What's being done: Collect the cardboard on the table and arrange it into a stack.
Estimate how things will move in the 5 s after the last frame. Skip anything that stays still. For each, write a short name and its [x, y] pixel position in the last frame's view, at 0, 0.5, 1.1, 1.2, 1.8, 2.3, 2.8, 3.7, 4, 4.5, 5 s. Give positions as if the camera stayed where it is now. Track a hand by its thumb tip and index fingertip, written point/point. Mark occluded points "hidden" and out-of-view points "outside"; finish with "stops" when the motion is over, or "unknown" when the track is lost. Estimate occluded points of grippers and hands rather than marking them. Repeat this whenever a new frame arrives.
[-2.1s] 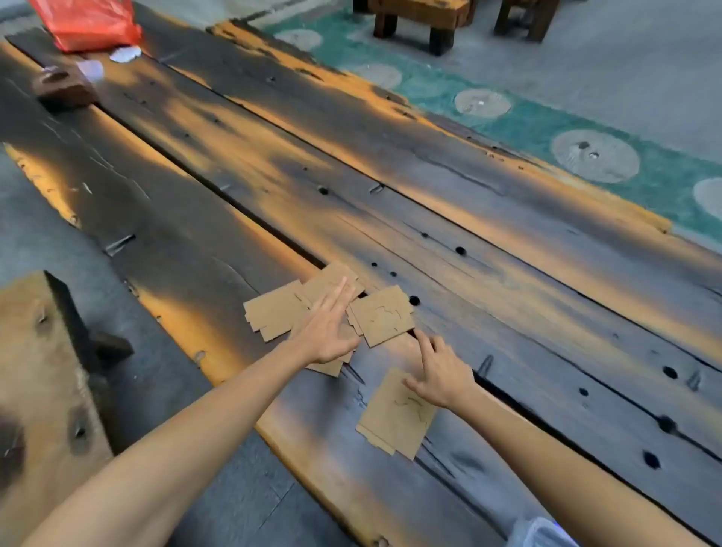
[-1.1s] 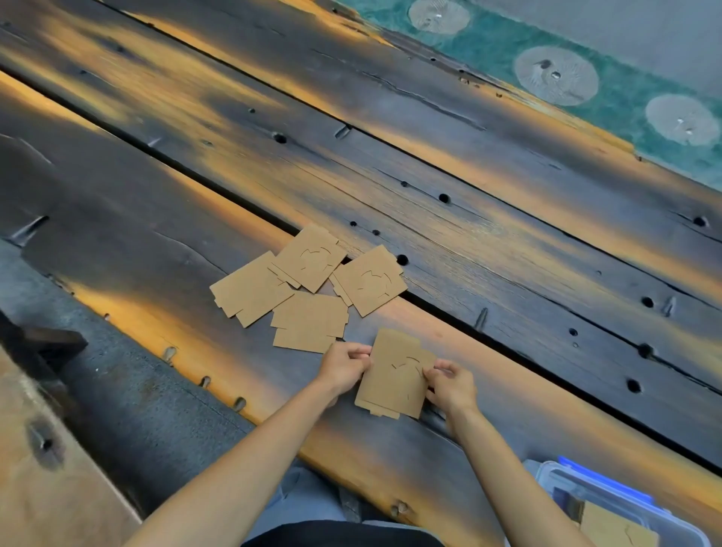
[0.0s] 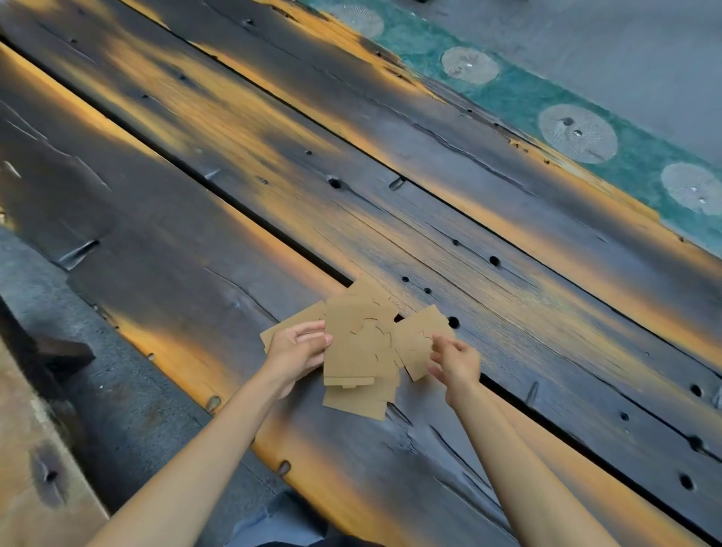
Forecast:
brown die-cut cardboard piece: [355, 342] [347, 326] [358, 321] [360, 328] [347, 349] hidden hidden hidden hidden hidden hidden
brown die-cut cardboard piece: [422, 341] [421, 341] [439, 327] [418, 337] [365, 367] [326, 356] [296, 340] [304, 329] [296, 312] hidden hidden
brown die-cut cardboard piece: [370, 301] [370, 301] [370, 301] [370, 301] [370, 301] [370, 301] [361, 311] [366, 309] [336, 336] [317, 367] [281, 371]
left hand: [330, 341]/[327, 326] [320, 326]/[319, 313] [332, 317]/[332, 306] [341, 322]/[342, 310] [329, 348]/[341, 336] [301, 354]/[303, 336] [272, 340]/[272, 324] [285, 326]/[290, 310] [299, 335]/[309, 312] [287, 367]/[296, 348] [254, 378]/[258, 362]
right hand: [435, 338]/[433, 342] [445, 354]/[447, 359] [480, 332]/[475, 329] [461, 327]/[454, 327] [397, 329]/[393, 335] [358, 324]/[356, 329] [390, 313]/[387, 320] [406, 293]/[405, 290] [375, 309]/[371, 311] [347, 338]/[353, 341] [328, 330]/[326, 334]

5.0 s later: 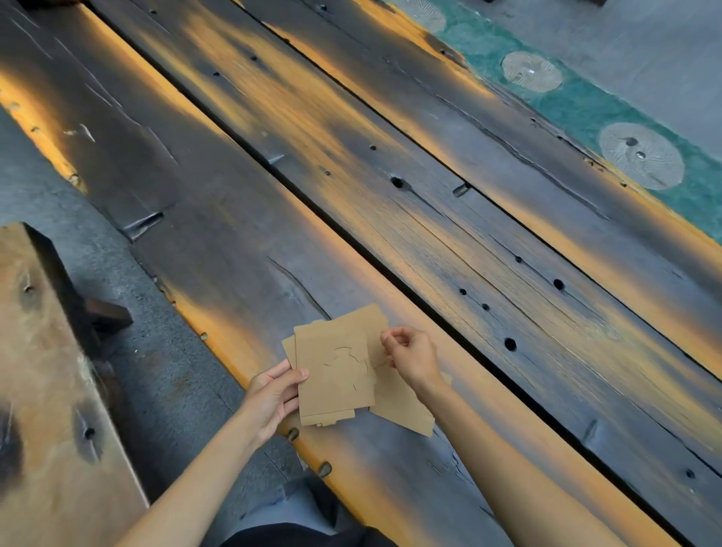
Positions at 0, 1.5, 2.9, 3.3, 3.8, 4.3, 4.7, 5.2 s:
brown die-cut cardboard piece: [362, 330] [363, 329] [326, 346] [332, 349] [349, 348] hidden hidden hidden
brown die-cut cardboard piece: [405, 399] [405, 399] [403, 390] [405, 395] [419, 332] [379, 344] [381, 347] [373, 380]
left hand: [308, 375]/[312, 358] [313, 351]/[322, 334] [295, 354]/[296, 336] [303, 358]/[305, 340] [321, 358]/[322, 342] [349, 369]/[348, 344] [350, 373]/[357, 353] [346, 389]/[357, 373]
right hand: [386, 336]/[383, 340] [389, 351]/[389, 353] [404, 412]/[426, 359] [418, 395]/[432, 363] [423, 354]/[421, 324] [353, 378]/[346, 339] [350, 380]/[346, 340] [411, 360]/[435, 330]

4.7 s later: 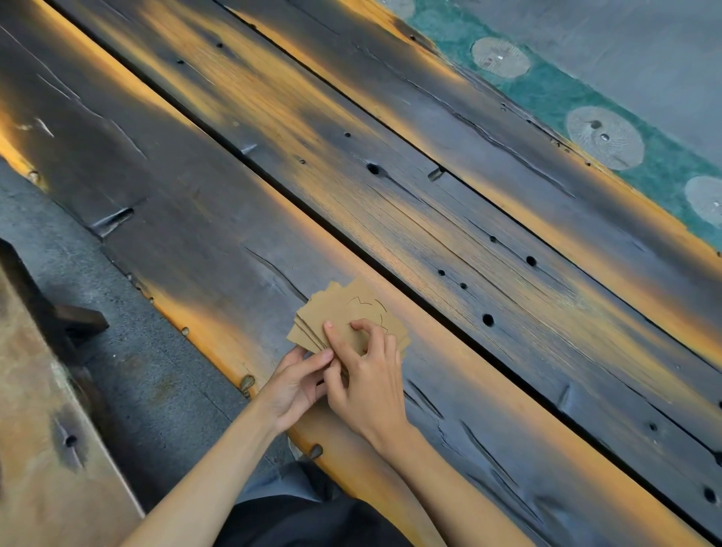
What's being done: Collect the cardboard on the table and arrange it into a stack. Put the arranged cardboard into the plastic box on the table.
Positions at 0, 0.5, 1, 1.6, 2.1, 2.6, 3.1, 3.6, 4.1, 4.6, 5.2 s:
brown die-cut cardboard piece: [363, 327] [358, 360] [388, 407] [485, 463] outside outside outside outside outside outside outside
left hand: [335, 353]/[341, 335] [332, 370]/[342, 355] [362, 404]/[370, 385] [437, 449]/[443, 422] [551, 543]/[549, 511] outside outside outside outside outside outside
right hand: [335, 359]/[328, 322] [393, 337]/[415, 308] [417, 385]/[429, 357] [502, 467]/[508, 449] outside outside outside outside outside outside outside

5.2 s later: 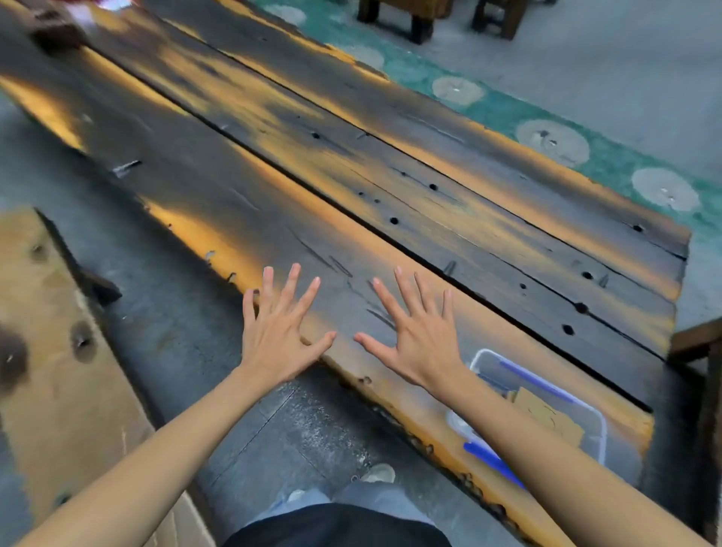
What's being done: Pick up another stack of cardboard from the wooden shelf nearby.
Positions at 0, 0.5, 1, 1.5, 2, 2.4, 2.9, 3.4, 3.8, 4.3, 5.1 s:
left hand: [333, 334]/[314, 279] [182, 370]/[138, 316] [16, 426]/outside outside unknown
right hand: [358, 333]/[377, 278] [208, 358]/[219, 286] [67, 390]/[52, 302] outside unknown

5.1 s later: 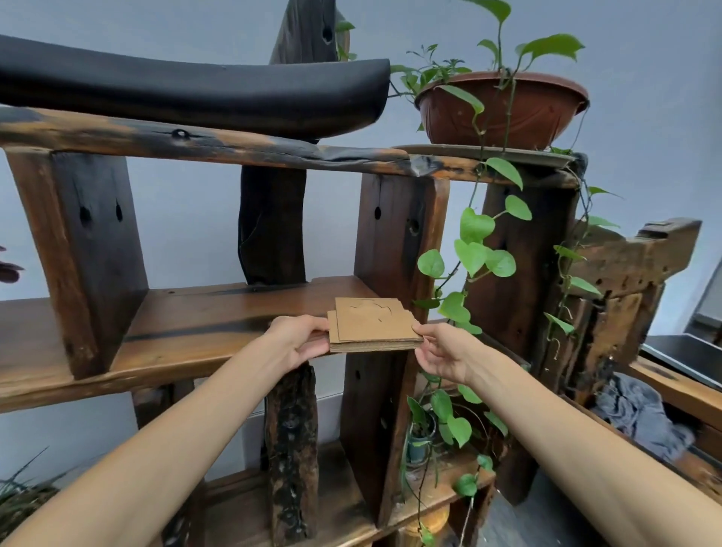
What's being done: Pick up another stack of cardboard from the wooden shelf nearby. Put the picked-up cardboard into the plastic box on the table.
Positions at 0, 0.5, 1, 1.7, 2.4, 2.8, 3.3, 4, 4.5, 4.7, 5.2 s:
stack of brown cardboard sheets: [373, 324] [442, 369] [571, 449] outside hidden hidden hidden hidden hidden hidden hidden
left hand: [332, 330]/[334, 326] [401, 371]/[401, 369] [525, 445]/[522, 439] outside outside unknown
right hand: [411, 331]/[412, 332] [489, 385]/[490, 386] [647, 488]/[644, 486] outside unknown

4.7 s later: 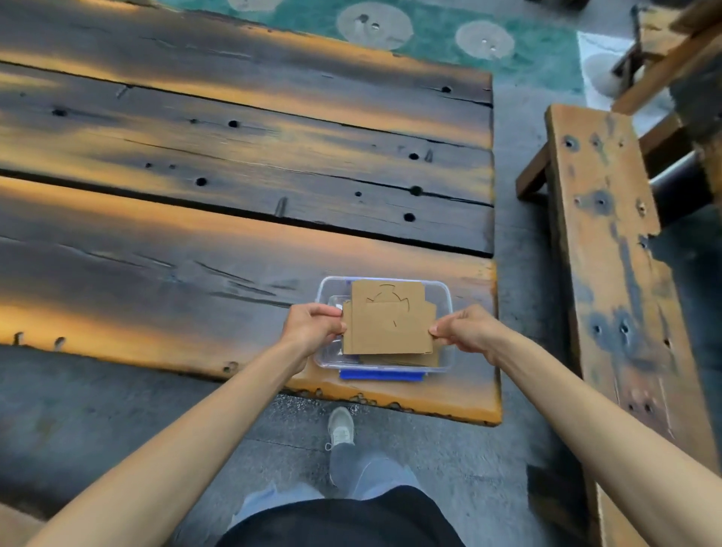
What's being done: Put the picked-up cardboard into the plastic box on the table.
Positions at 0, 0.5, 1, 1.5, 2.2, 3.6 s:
stack of brown cardboard sheets: [388, 319] [395, 328] [397, 329] [397, 331] [400, 333] [399, 343]
left hand: [344, 331]/[341, 317] [353, 342]/[351, 328] [372, 334]/[356, 310] [381, 331]/[370, 330] [391, 344]/[368, 335] [398, 338]/[360, 307]
right hand: [433, 330]/[433, 337] [443, 331]/[443, 339] [427, 305]/[435, 302] [378, 290]/[386, 302] [377, 327]/[390, 318] [396, 345]/[391, 322]

